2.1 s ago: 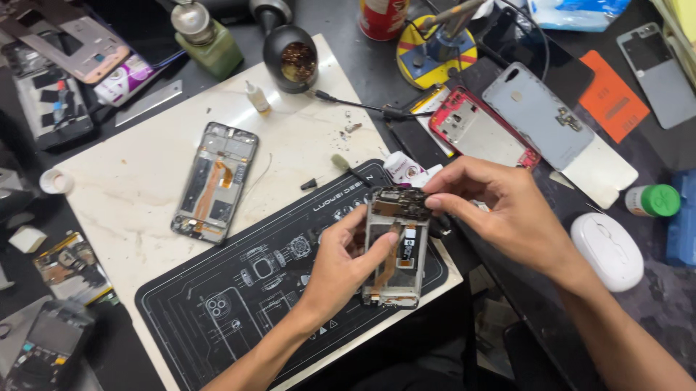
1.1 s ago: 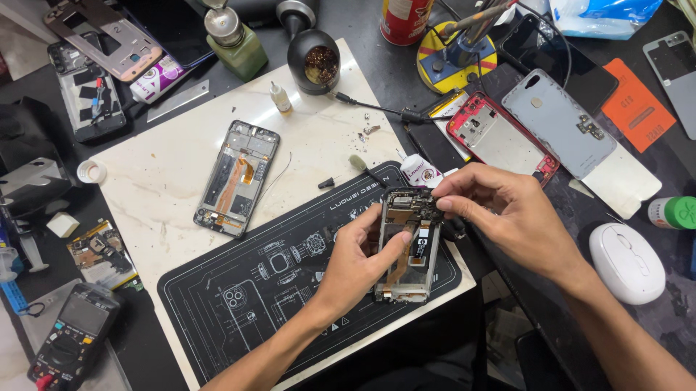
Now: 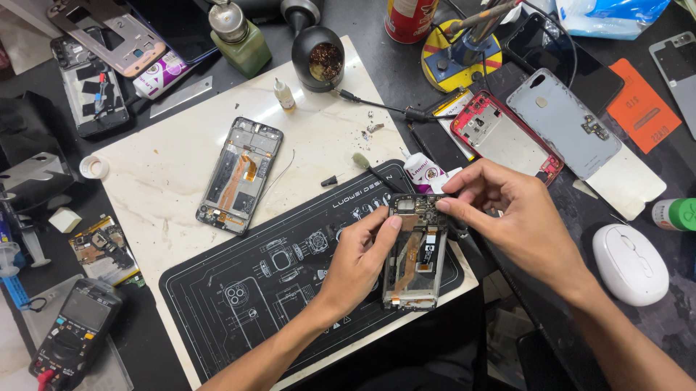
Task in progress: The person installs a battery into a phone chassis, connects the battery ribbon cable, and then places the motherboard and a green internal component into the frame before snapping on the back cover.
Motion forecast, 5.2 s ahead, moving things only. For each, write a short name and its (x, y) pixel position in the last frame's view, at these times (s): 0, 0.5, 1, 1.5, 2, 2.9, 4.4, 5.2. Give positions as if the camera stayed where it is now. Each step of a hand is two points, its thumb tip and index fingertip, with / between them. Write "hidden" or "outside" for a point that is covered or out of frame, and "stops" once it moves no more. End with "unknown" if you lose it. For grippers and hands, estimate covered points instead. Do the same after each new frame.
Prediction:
open phone chassis with orange ribbon cable: (415, 252) (412, 253) (411, 263) (409, 258) (412, 259) (417, 270) (411, 254) (412, 266)
phone motherboard: (419, 212) (413, 210) (413, 219) (412, 215) (415, 217) (424, 229) (405, 206) (421, 226)
red phone midframe: (505, 141) (505, 141) (505, 141) (555, 110) (569, 113) (552, 112) stops
gray-blue phone back cover: (562, 123) (562, 123) (562, 123) (603, 130) (526, 101) (498, 95) stops
small rear camera module: hidden hidden hidden (487, 121) (487, 121) (479, 118) hidden (423, 212)
left hand: (396, 222)/(411, 233) (388, 217)/(410, 221) (397, 223)/(415, 226) (395, 220)/(413, 220) (398, 221)/(414, 227) (409, 231)/(423, 233) (392, 211)/(408, 220) (408, 231)/(417, 237)
right hand: (444, 208)/(447, 192) (436, 212)/(431, 213) (495, 170)/(525, 124) (531, 154)/(569, 97) (533, 145)/(573, 94) (486, 126)/(489, 117) (415, 250)/(421, 232) (430, 221)/(434, 210)

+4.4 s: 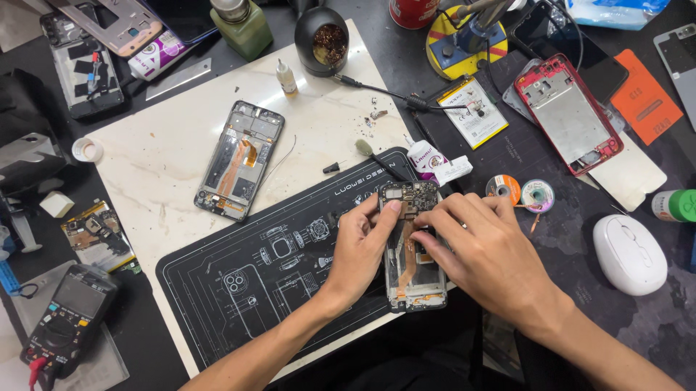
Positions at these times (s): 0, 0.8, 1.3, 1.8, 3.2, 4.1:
open phone chassis with orange ribbon cable: (413, 248) (414, 260) (413, 262) (414, 260) (416, 264) (413, 271)
phone motherboard: (410, 199) (425, 220) (426, 220) (427, 219) (430, 223) (430, 227)
left hand: (397, 203)/(411, 213) (412, 224)/(420, 231) (413, 223)/(421, 229) (413, 223)/(417, 233) (417, 225)/(428, 232) (414, 227)/(427, 236)
right hand: (419, 243)/(426, 226) (435, 215)/(440, 204) (436, 217)/(439, 203) (434, 210)/(428, 199) (431, 220)/(427, 217) (474, 121)/(480, 115)

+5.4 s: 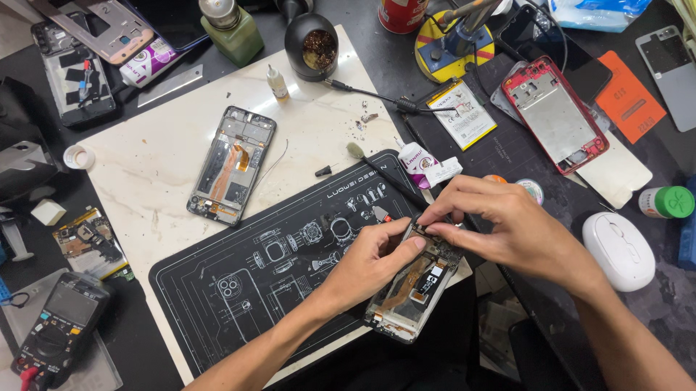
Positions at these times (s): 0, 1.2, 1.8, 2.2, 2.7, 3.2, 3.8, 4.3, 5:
open phone chassis with orange ribbon cable: (413, 281) (407, 282) (404, 279) (417, 255) (416, 247) (410, 251) (409, 243) stops
phone motherboard: (436, 245) (433, 246) (430, 243) (419, 209) (418, 207) (413, 210) (404, 199) stops
left hand: (424, 243)/(430, 250) (417, 234)/(430, 242) (412, 235)/(426, 246) (400, 212)/(421, 213) (413, 227)/(421, 208) (412, 228)/(415, 209) (404, 217)/(409, 197) stops
right hand: (435, 235)/(426, 222) (433, 235)/(420, 216) (433, 231)/(418, 212) (441, 212)/(425, 202) (440, 213)/(431, 200) (434, 216)/(426, 201) (424, 219)/(413, 183) (452, 200)/(447, 155) (453, 150)/(494, 108)

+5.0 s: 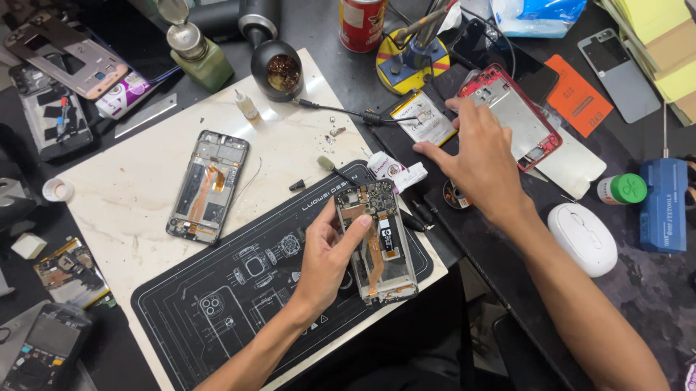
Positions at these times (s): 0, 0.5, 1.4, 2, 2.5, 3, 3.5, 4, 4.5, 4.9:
open phone chassis with orange ribbon cable: (376, 241) (369, 233) (375, 207) (372, 206) (369, 206) (373, 207) (412, 245) (415, 270) (415, 263) (405, 269)
phone motherboard: (367, 201) (357, 194) (350, 177) (350, 174) (344, 174) (348, 176) (368, 269) (403, 311) (406, 307) (400, 312)
red phone midframe: (513, 115) (513, 115) (513, 115) (513, 115) (513, 115) (513, 115) (513, 115) (543, 115) (508, 131) (484, 147)
gray-blue phone back cover: (462, 98) (462, 98) (462, 98) (462, 98) (462, 98) (462, 98) (462, 98) (462, 98) (506, 95) (512, 110)
white battery with yellow edges: (424, 119) (467, 109) (392, 219) (371, 224) (371, 224) (380, 223) (434, 245) (437, 261) (434, 256) (418, 261)
left hand: (368, 218)/(373, 199) (361, 213)/(363, 195) (352, 212)/(354, 178) (351, 212)/(352, 178) (357, 216)/(355, 181) (362, 217)/(360, 187) (359, 225)/(388, 216) (414, 259)/(403, 247) (414, 254)/(406, 235) (406, 259)/(408, 212)
right hand: (417, 149)/(451, 105) (473, 117)/(488, 115) (413, 217)/(412, 195) (391, 224)/(398, 199) (389, 225)/(400, 186) (395, 229)/(392, 211) (432, 232)/(423, 187) (516, 170)/(562, 98) (522, 183)/(542, 110) (555, 135)/(569, 109)

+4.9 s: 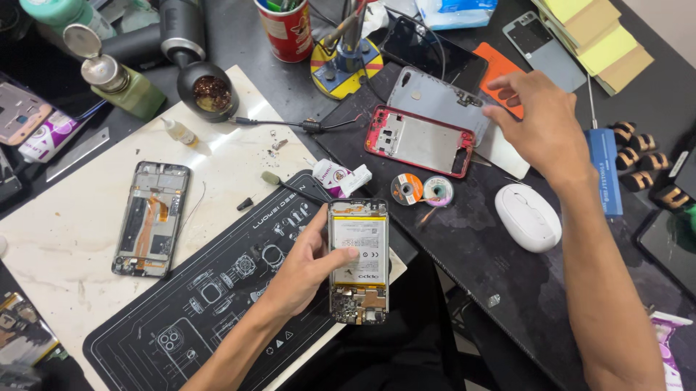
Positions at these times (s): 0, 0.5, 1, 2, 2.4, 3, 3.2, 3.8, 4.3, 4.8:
open phone chassis with orange ribbon cable: (359, 262) (359, 260) (357, 267) (349, 273) (350, 272) (346, 271) (343, 269) (338, 280) (331, 283) (327, 273)
phone motherboard: (359, 304) (360, 303) (358, 310) (342, 315) (341, 314) (341, 314) (340, 311) (336, 324) (332, 325) (329, 309)
white battery with yellow edges: (359, 250) (359, 249) (358, 257) (354, 262) (354, 260) (349, 261) (345, 259) (339, 274) (334, 277) (328, 269)
tiny dark phone component: hidden (487, 104) (402, 191) (350, 216) (350, 218) hidden hidden hidden hidden hidden
left hand: (357, 251)/(356, 206) (356, 241)/(359, 216) (356, 248)/(358, 225) (355, 247)/(358, 235) (354, 247)/(355, 236) (345, 249)/(349, 228) (343, 247)/(345, 230) (340, 239)/(336, 246) (330, 236)/(328, 253) (324, 234)/(321, 250)
right hand: (482, 114)/(490, 87) (487, 111)/(494, 108) (414, 188)/(406, 185) (361, 219)/(353, 208) (360, 224)/(352, 214) (364, 198)/(347, 184) (358, 210)/(343, 208) (354, 225)/(343, 226) (349, 227)/(329, 230) (347, 231)/(337, 232)

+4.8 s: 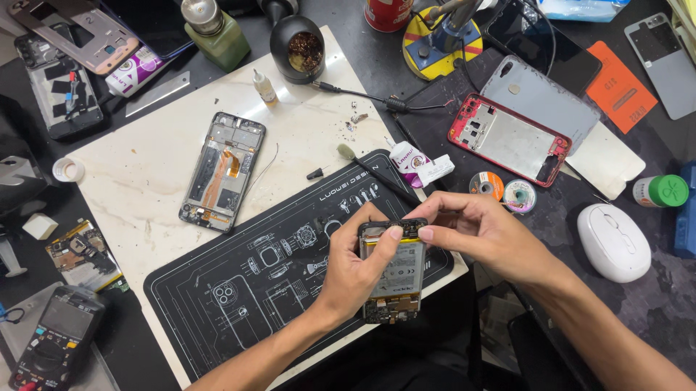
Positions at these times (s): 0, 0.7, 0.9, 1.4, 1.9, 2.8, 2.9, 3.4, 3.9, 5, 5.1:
open phone chassis with orange ribbon cable: (393, 272) (390, 269) (390, 269) (390, 271) (388, 272) (388, 275) (388, 276) (395, 268) (412, 258) (406, 245) (407, 246)
phone motherboard: (390, 310) (388, 306) (388, 306) (388, 309) (386, 310) (385, 313) (384, 315) (397, 300) hidden (402, 289) (402, 288)
white battery with yellow edges: (395, 268) (392, 265) (392, 266) (392, 267) (390, 268) (390, 272) (390, 273) (401, 271) hidden (408, 232) (409, 233)
left hand: (398, 231)/(388, 247) (394, 228)/(388, 242) (395, 229)/(389, 243) (398, 229)/(390, 242) (396, 229)/(388, 242) (399, 231)/(389, 244) (398, 233)/(391, 245) (404, 245)/(394, 248) (417, 267)/(417, 257) (412, 212)/(416, 199) (410, 214)/(416, 202)
right hand: (423, 233)/(407, 232) (423, 230)/(404, 222) (423, 229)/(405, 222) (421, 229)/(405, 223) (410, 239)/(401, 229) (408, 241)/(406, 238) (411, 242)/(407, 238) (425, 252)/(415, 236) (443, 267)/(435, 245) (509, 164)/(525, 109) (510, 168)/(522, 111)

